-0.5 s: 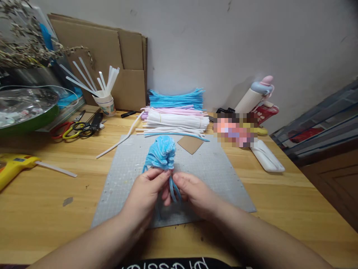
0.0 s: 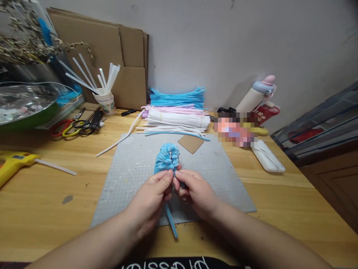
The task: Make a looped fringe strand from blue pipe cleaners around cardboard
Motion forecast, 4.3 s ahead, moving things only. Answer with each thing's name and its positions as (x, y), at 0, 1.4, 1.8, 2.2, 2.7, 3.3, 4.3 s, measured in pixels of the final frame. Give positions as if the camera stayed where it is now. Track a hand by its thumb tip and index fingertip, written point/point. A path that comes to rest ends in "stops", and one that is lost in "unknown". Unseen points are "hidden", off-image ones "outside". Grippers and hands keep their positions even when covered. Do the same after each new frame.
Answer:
blue looped pipe cleaner fringe: (167, 160) (171, 156) (168, 152) (167, 161) (172, 157) (173, 158) (170, 160)
left hand: (179, 169)/(175, 189) (170, 163)/(171, 170) (167, 170)/(163, 185) (172, 178)/(171, 190) (172, 183)/(177, 187) (175, 176)/(177, 171) (178, 177)/(178, 181)
right hand: (174, 171)/(178, 187) (167, 187)/(172, 203) (175, 182)/(171, 188) (180, 175)/(177, 170) (178, 177)/(179, 165) (178, 171)/(173, 177) (176, 173)/(175, 175)

